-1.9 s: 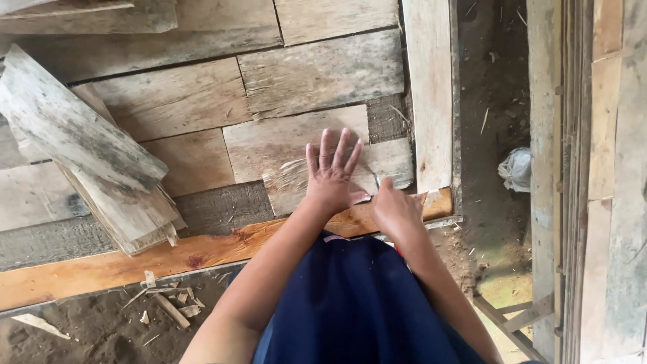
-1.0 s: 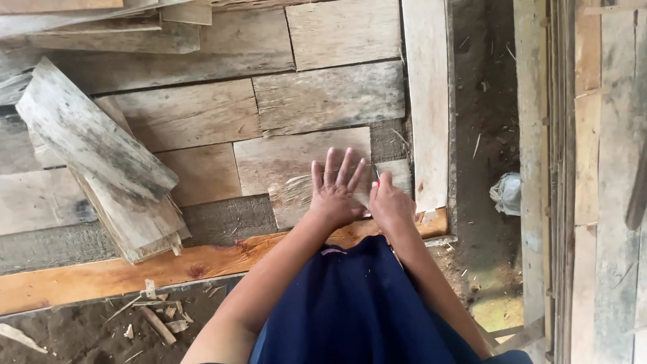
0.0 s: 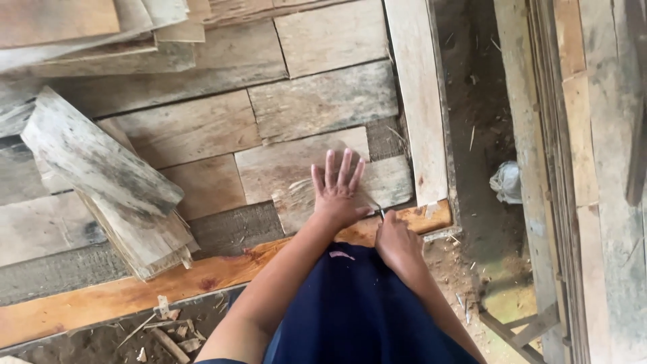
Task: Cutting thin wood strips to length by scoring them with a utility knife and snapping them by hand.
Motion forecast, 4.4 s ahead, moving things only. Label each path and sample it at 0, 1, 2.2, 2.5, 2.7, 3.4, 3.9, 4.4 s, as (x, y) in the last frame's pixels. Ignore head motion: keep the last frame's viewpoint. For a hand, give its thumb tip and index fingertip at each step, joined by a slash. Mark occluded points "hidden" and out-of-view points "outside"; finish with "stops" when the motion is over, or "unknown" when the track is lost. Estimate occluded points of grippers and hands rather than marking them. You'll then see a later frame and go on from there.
red utility knife: (385, 221) (415, 214) (410, 191) (429, 159) (415, 142) (414, 140) (407, 192) (358, 240)
pale wood strip with ragged end: (337, 195) (331, 199) (281, 213) (278, 206) (276, 202) (276, 202) (272, 217) (277, 227)
small grayish square wood piece: hidden (383, 193) (381, 179) (397, 153) (384, 143) (385, 140) (375, 196) (374, 194)
left hand: (368, 212)/(361, 160) (355, 195)/(354, 170) (332, 178)/(331, 176) (335, 178)/(333, 170) (356, 176)/(357, 149) (359, 175)/(360, 140) (302, 211)/(299, 190) (318, 210)/(318, 199)
right hand: (383, 225)/(388, 226) (405, 207)/(412, 205) (393, 178)/(395, 186) (409, 155)/(417, 163) (399, 145)/(406, 144) (402, 139)/(407, 139) (392, 191)/(396, 187) (345, 255)/(356, 249)

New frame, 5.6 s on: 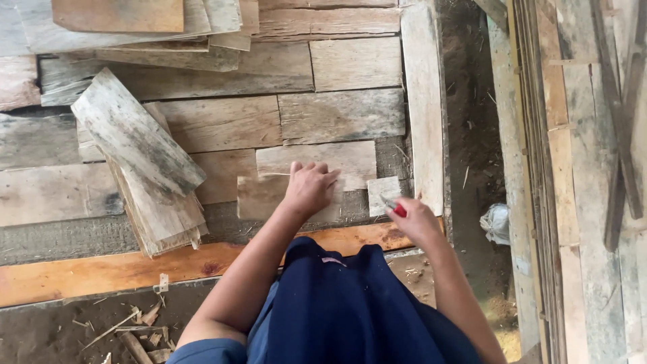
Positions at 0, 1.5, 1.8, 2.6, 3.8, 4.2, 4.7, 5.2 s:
red utility knife: (398, 209) (405, 150) (404, 155) (400, 172) (412, 184) (412, 182) (405, 179) (404, 178)
small grayish square wood piece: (384, 195) (389, 141) (390, 143) (392, 145) (389, 149) stops
narrow wood sliver: hidden (389, 198) (389, 198) (389, 198) (387, 175) stops
left hand: (335, 183)/(337, 177) (376, 165)/(377, 139) (379, 167)/(377, 143) (380, 169)/(379, 148) (375, 170)/(374, 169) (366, 181)/(375, 167) (374, 183)/(375, 169) (373, 182)/(372, 175)
right hand: (388, 215)/(390, 213) (397, 153)/(406, 134) (402, 155)/(401, 137) (398, 171)/(400, 153) (398, 185)/(404, 175) (405, 182)/(409, 172) (403, 177)/(402, 168) (398, 175)/(398, 167)

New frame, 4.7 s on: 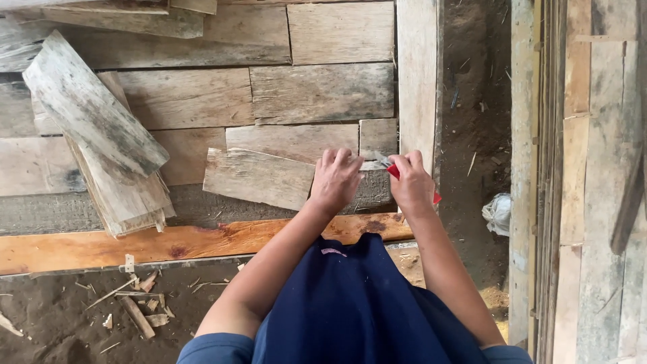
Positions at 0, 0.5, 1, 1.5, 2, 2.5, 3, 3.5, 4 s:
red utility knife: (394, 172) (394, 171) (378, 179) (389, 161) (373, 125) (412, 144) (459, 195) (341, 198) (349, 206)
pale wood strip with ragged end: (259, 178) (259, 178) (259, 178) (259, 178) (259, 178) (259, 178) (262, 178) (269, 176) (284, 178)
small grayish square wood piece: (378, 139) (378, 139) (378, 139) (378, 139) (369, 145) (369, 142) (440, 234) hidden hidden
narrow wood sliver: (373, 166) (373, 166) (361, 172) (377, 153) hidden hidden hidden hidden hidden
left hand: (359, 175)/(361, 160) (357, 174)/(357, 166) (337, 171)/(349, 154) (340, 167)/(350, 150) (340, 168)/(348, 148) (337, 166)/(347, 151) (289, 168)/(301, 155) (269, 190)/(281, 161) (284, 170)/(300, 165)
right hand: (393, 170)/(392, 160) (387, 168)/(388, 159) (376, 183)/(377, 173) (372, 163)/(376, 150) (375, 142)/(375, 123) (387, 145)/(391, 135) (436, 209)/(448, 192) (330, 204)/(333, 191) (326, 206)/(336, 193)

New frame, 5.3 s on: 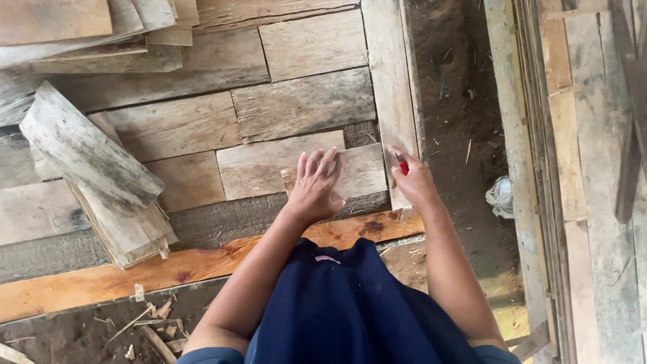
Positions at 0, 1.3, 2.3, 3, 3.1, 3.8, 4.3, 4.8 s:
red utility knife: (403, 168) (379, 178) (364, 198) (369, 213) (369, 200) (368, 197) (373, 219) (369, 204)
right hand: (392, 172)/(387, 155) (375, 172)/(376, 168) (354, 178)/(360, 180) (364, 209)/(370, 213) (364, 197)/(369, 202) (350, 166)/(359, 167) (357, 197)/(364, 198) (359, 180)/(367, 182)

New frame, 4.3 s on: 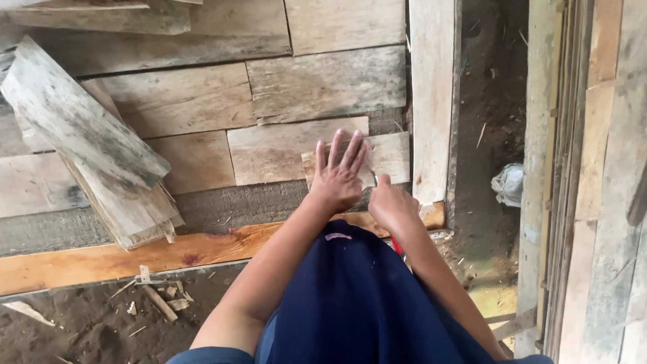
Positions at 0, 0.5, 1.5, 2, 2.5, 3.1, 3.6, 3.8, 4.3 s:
red utility knife: (387, 214) (385, 197) (380, 225) (355, 226) (334, 227) stops
pale wood strip with ragged end: (356, 163) (356, 164) (350, 170) (330, 174) (265, 172) stops
small tan wood piece: hidden hidden (386, 165) (386, 165) (386, 165) (381, 161) (379, 157) (389, 152) (377, 150)
left hand: (353, 184)/(363, 145) (354, 187)/(362, 148) (354, 187)/(361, 146) (350, 179)/(367, 137) (300, 162)/(316, 149) (340, 173)/(349, 157) (349, 182)/(356, 150) (356, 178)/(353, 154) (361, 151)/(361, 156)
right hand: (374, 191)/(380, 191) (378, 173)/(385, 175) (376, 204)/(379, 201) (361, 224)/(363, 220) (358, 189)/(372, 179) (402, 178)/(407, 166) (398, 173)/(402, 161) (402, 167)/(405, 157) (360, 178)/(366, 168)

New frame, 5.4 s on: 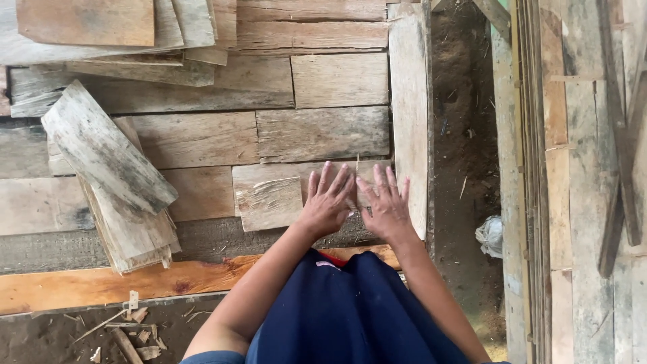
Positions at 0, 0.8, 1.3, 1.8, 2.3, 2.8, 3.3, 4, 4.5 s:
right hand: (366, 209)/(359, 178) (366, 207)/(359, 178) (362, 200)/(361, 179) (359, 163)/(364, 164) (371, 219)/(366, 211) (374, 203)/(371, 185) (373, 203)/(370, 186) (393, 196)/(394, 175) (392, 199)/(392, 174)

